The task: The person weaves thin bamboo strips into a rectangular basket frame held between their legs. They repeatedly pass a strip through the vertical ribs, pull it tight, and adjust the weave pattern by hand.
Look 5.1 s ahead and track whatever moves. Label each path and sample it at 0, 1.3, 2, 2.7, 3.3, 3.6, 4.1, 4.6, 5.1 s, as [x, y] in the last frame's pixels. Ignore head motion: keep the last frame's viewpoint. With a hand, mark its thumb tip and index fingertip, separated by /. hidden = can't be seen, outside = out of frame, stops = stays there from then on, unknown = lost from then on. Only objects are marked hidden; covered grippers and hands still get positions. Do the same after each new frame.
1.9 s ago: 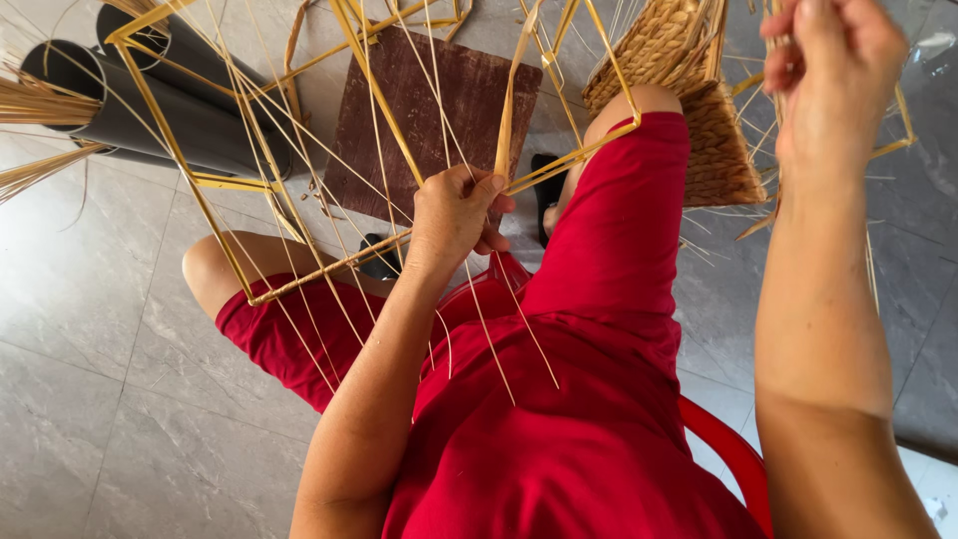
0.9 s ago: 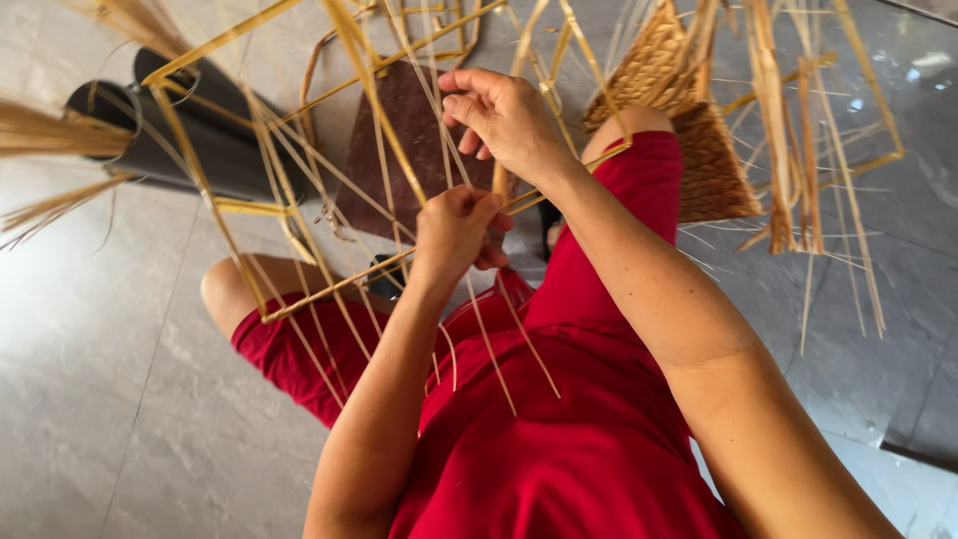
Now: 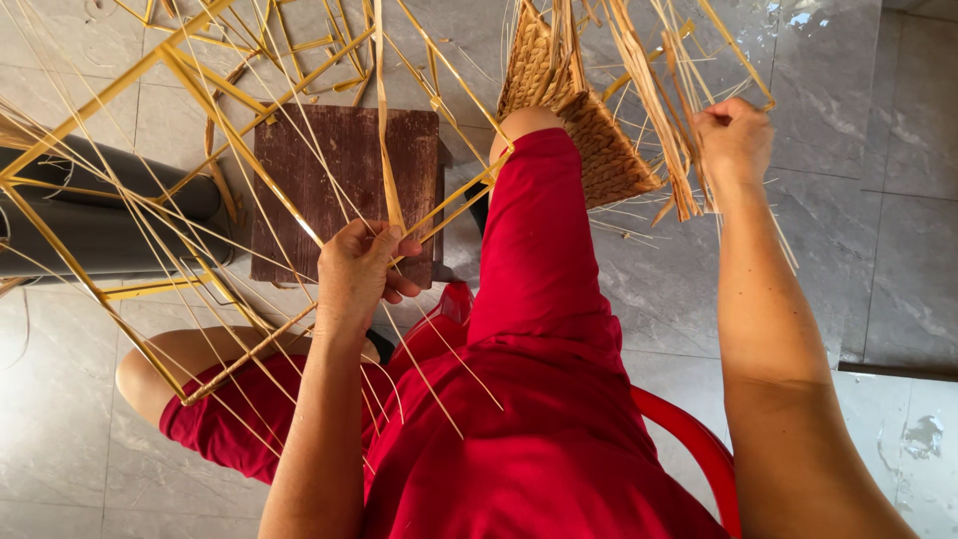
yellow wire basket frame: [247, 157] [285, 180] [296, 192] [296, 190] [289, 190] [289, 188] [291, 188] [287, 196] [282, 187]
flat tan straw strip: [383, 127] [379, 151] [385, 172] [402, 161] [469, 224] [393, 158] [461, 189] [460, 184] [446, 111]
thin bamboo stick: [695, 90] [434, 150] [442, 256] [436, 239] [413, 226] stops
left hand: [391, 229]/[398, 234] [405, 217]/[406, 220] [404, 220]/[394, 214] [404, 218]/[418, 210] [414, 222]/[411, 216] [417, 214]/[407, 223] [407, 210]/[423, 231] [414, 242]/[401, 215] [427, 207]/[414, 196]
right hand: [698, 112]/[706, 112] [439, 42]/[431, 60] [443, 267]/[442, 271] [450, 226]/[430, 188] [476, 218]/[484, 234] [510, 106]/[482, 140] [459, 216]/[453, 212] [448, 160]/[430, 179] [450, 80]/[433, 93]

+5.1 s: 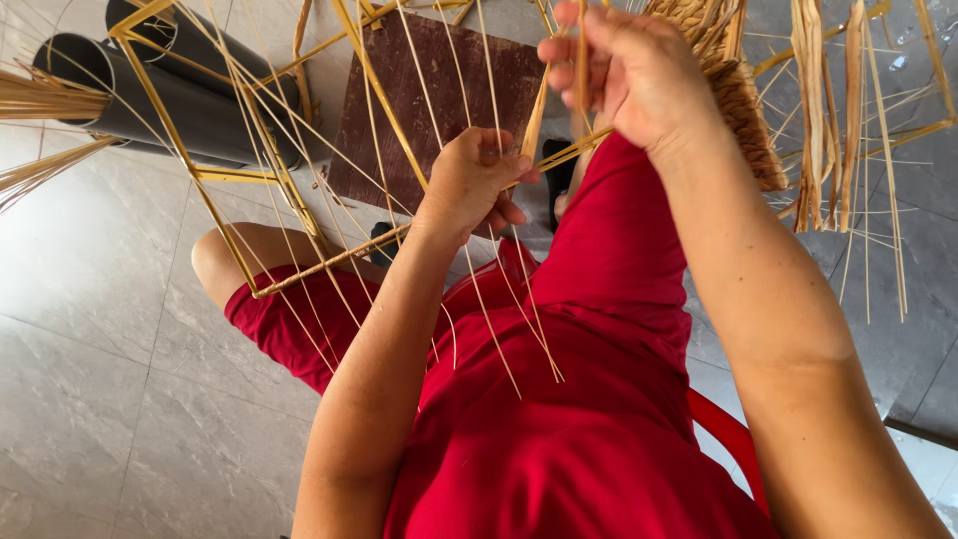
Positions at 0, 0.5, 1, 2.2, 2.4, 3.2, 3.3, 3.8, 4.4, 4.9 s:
yellow wire basket frame: [382, 102] [371, 85] [369, 83] [382, 106] [388, 112] [395, 124] stops
flat tan straw strip: [576, 52] [519, 59] [518, 57] [525, 78] [518, 82] [507, 95] [506, 95] [507, 99] [573, 179] [517, 89]
thin bamboo stick: hidden hidden [890, 68] [605, 99] [555, 104] [537, 183] [540, 185] [532, 169] stops
left hand: [523, 155]/[509, 141] [511, 156]/[514, 163] [511, 156]/[513, 163] [519, 153]/[519, 157] [520, 151]/[520, 155] [514, 150]/[502, 142] [514, 152]/[501, 140] [512, 151]/[525, 148] stops
right hand: [593, 16]/[567, 29] [890, 90]/[899, 76] [899, 112]/[902, 105] unknown

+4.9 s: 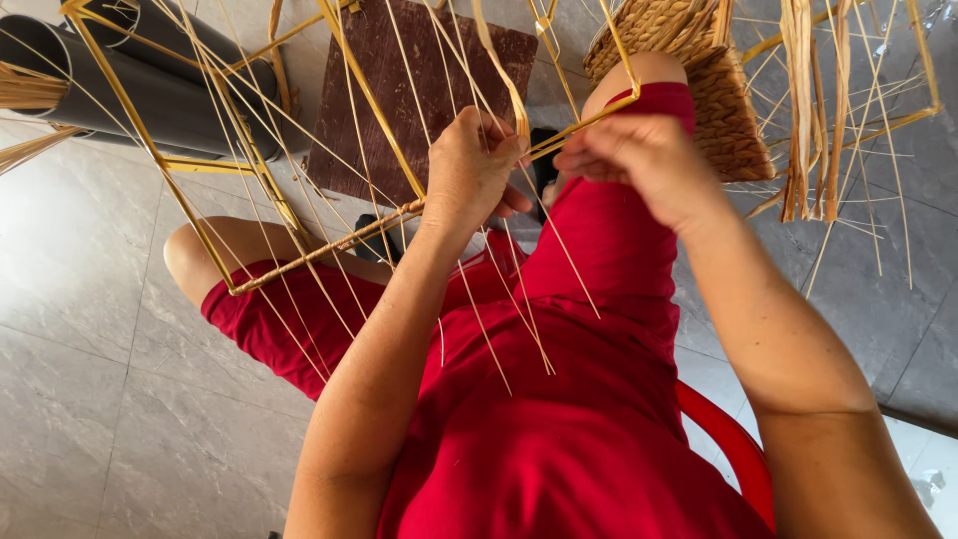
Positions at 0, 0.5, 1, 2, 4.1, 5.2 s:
yellow wire basket frame: [374, 105] [370, 104] [368, 105] [341, 63] [365, 106] [368, 111]
flat tan straw strip: [501, 75] [564, 143] [586, 100] [579, 31] [515, 56] [514, 72]
left hand: [519, 137]/[507, 141] [503, 128]/[518, 144] [503, 154]/[465, 91] [518, 135]/[523, 143] [521, 133]/[519, 134] [516, 134]/[513, 115]
right hand: [588, 128]/[564, 138] [566, 156]/[565, 164] [579, 67]/[573, 106] outside unknown

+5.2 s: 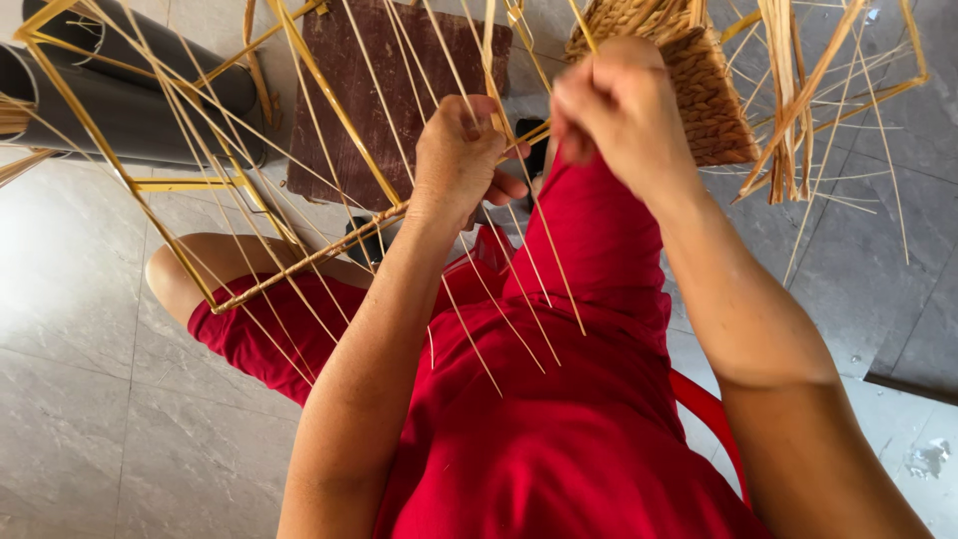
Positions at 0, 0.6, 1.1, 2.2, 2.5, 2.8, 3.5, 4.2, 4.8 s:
flat tan straw strip: [488, 67] [546, 133] [571, 49] [592, 127] [532, 58] [557, 125] [574, 137] stops
thin bamboo stick: [464, 172] [465, 168] [470, 170] [477, 170] stops
left hand: [494, 131]/[491, 111] [501, 108]/[506, 119] [525, 126]/[498, 118] [499, 152]/[485, 117] [533, 151]/[533, 120] [530, 137]/[536, 123] [512, 244]/[489, 215] [545, 267]/[532, 235] [537, 269]/[529, 233]
right hand: [558, 87]/[554, 105] [552, 132]/[556, 128] [620, 72]/[590, 104] [584, 105]/[562, 116] [614, 80]/[583, 91] [553, 146]/[546, 128] [593, 138]/[588, 149] [596, 138]/[595, 155] [599, 133]/[596, 154]

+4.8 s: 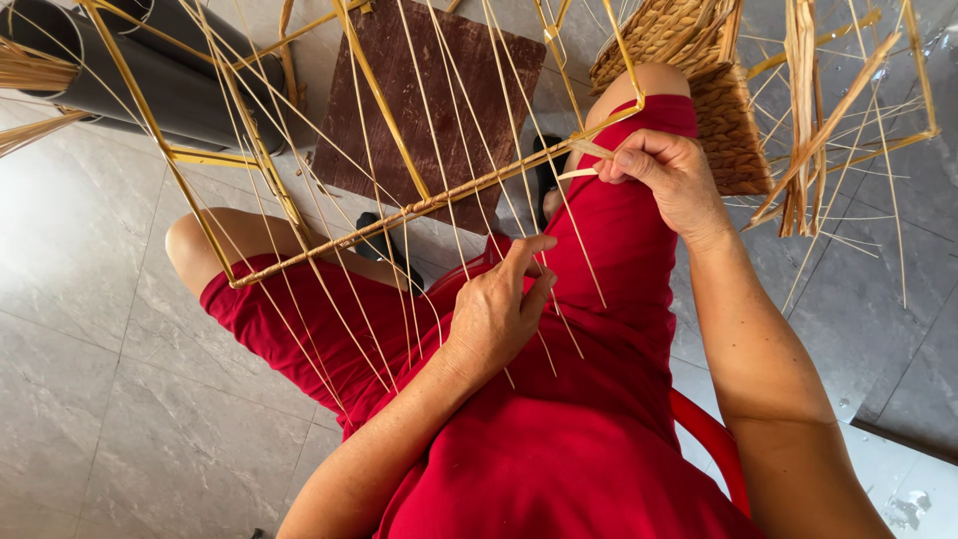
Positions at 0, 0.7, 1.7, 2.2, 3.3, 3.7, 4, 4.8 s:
flat tan straw strip: [602, 154] [597, 154] [596, 88] [612, 224] [568, 80] [573, 75] [568, 75] [564, 69]
left hand: [550, 277]/[545, 241] [507, 237]/[501, 206] [561, 167]/[576, 143] [561, 136]/[560, 126] [569, 100]/[565, 29] [574, 99]/[564, 27] [572, 93]/[560, 22] [561, 84]/[561, 3]
right hand: [621, 152]/[616, 172] [612, 156]/[604, 159] [626, 137]/[614, 131] [571, 154]/[575, 140] [578, 148]/[571, 139] [582, 151]/[574, 140] [581, 153]/[574, 143] [574, 155]/[578, 145]

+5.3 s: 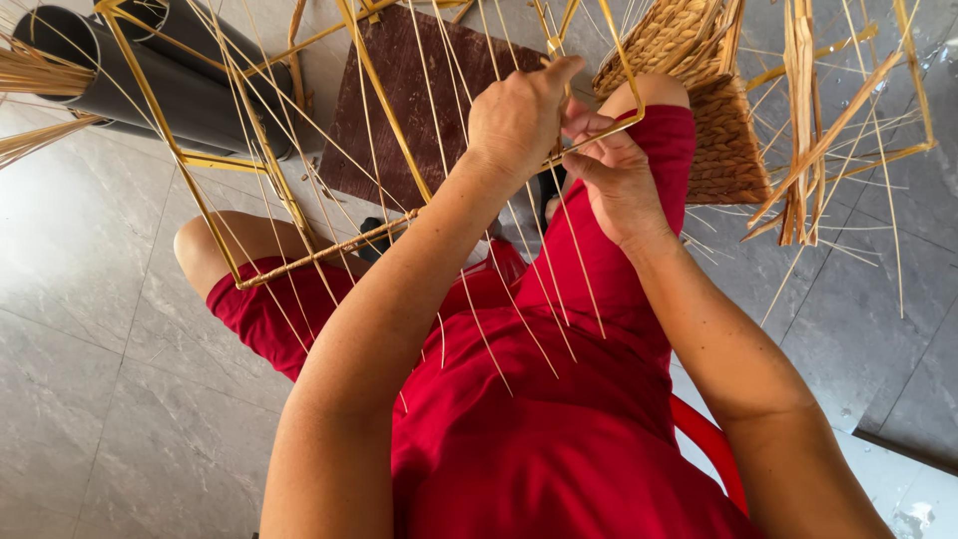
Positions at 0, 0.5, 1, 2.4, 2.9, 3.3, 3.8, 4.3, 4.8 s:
flat tan straw strip: [569, 93] [572, 152] [643, 113] [563, 61] [564, 75] [561, 72] [558, 91] [551, 87] [547, 76]
thin bamboo stick: [525, 172] [528, 173] [527, 168] [530, 170] [530, 172] [543, 169] stops
thin bamboo stick: [551, 165] [552, 165] [553, 163] [549, 166] [545, 170] [528, 172] [525, 173] stops
thin bamboo stick: hidden hidden hidden [939, 110] [819, 80] [716, 108] [567, 148] [571, 162] [567, 164]
left hand: [563, 103]/[574, 52] [561, 81]/[560, 38] [557, 135]/[549, 122] [551, 135]/[549, 139] [556, 131]/[552, 138] [556, 133]/[552, 139] [557, 132]/[552, 135] [555, 134]/[540, 121] [553, 136]/[561, 138]
right hand: [562, 166]/[569, 128] [574, 164]/[572, 163] [658, 103]/[630, 115] [934, 106]/[942, 91] outside outside/[761, 2] [562, 13]/[559, 32] [603, 35]/[600, 52] [556, 157]/[549, 116]

